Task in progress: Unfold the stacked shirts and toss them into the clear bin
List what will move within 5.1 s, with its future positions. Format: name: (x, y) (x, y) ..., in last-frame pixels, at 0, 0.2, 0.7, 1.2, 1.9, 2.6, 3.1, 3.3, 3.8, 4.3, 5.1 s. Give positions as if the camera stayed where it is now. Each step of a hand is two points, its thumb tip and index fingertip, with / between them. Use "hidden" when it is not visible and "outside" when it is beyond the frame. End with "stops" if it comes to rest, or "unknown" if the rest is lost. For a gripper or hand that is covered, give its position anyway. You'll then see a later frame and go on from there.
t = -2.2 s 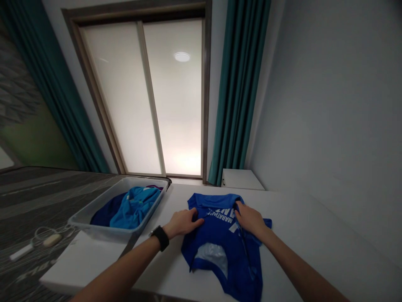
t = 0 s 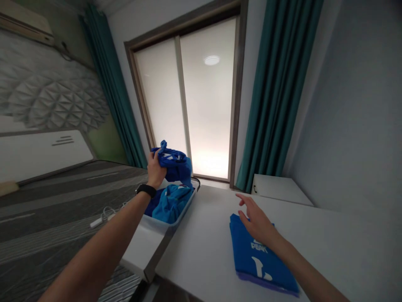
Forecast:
dark blue marathon tank top: (174, 164) (166, 188) (159, 190) (165, 190) stops
bright blue Peak T-shirt: (259, 255) (259, 255) (259, 255) (255, 244) (280, 230) (255, 229) (245, 227) (256, 220) (253, 228) (251, 218) (267, 204)
left hand: (162, 166)/(160, 155) (161, 193)/(158, 181) (180, 194)/(181, 183) (175, 187)/(170, 178) (243, 185)/(249, 184) (232, 236)/(235, 233) (245, 197)/(250, 195) (240, 185)/(243, 185) (236, 215)/(236, 213) (217, 234)/(215, 229) (277, 145)/(266, 143)
right hand: (241, 209)/(236, 194) (242, 220)/(235, 207) (257, 255)/(251, 243) (271, 235)/(264, 238) (296, 193)/(288, 196) (271, 243)/(265, 240) (282, 251)/(271, 238) (314, 221)/(307, 223) (277, 227)/(266, 222) (296, 244)/(288, 242) (247, 215)/(245, 195)

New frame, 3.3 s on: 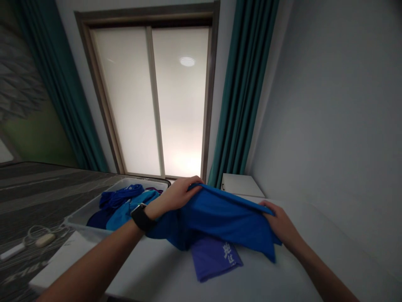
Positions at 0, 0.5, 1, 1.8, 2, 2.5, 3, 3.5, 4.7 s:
bright blue Peak T-shirt: (215, 216) (215, 224) (214, 216) (221, 202) (224, 188) (182, 184) (133, 197) (126, 205) (126, 205)
purple T-shirt: (215, 257) (215, 257) (215, 257) (215, 257) (215, 257) (215, 257) (213, 250) (211, 251) (219, 224)
left hand: (202, 186)/(206, 186) (201, 214)/(201, 212) (181, 237)/(180, 231) (228, 149)/(220, 147) (189, 162)/(189, 155) (181, 168)/(185, 161) (137, 198)/(135, 193) (195, 230)/(192, 226) (207, 231)/(205, 230)
right hand: (259, 211)/(254, 213) (234, 220)/(226, 217) (247, 232)/(242, 231) (208, 213)/(208, 194) (241, 177)/(232, 173) (212, 185)/(208, 176) (218, 228)/(212, 228) (223, 235)/(222, 244) (234, 224)/(232, 227)

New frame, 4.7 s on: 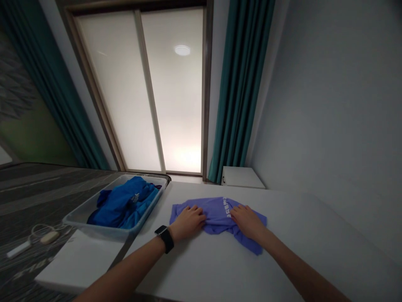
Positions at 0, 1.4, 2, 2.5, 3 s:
purple T-shirt: (218, 217) (206, 220) (163, 155) (96, 160) hidden
left hand: (206, 225)/(204, 223) (200, 211)/(205, 208) (156, 108)/(159, 109) (101, 124)/(102, 120) unknown
right hand: (233, 216)/(231, 220) (229, 210)/(222, 207) (216, 179)/(212, 168) (208, 211)/(202, 204) (203, 230)/(198, 229)

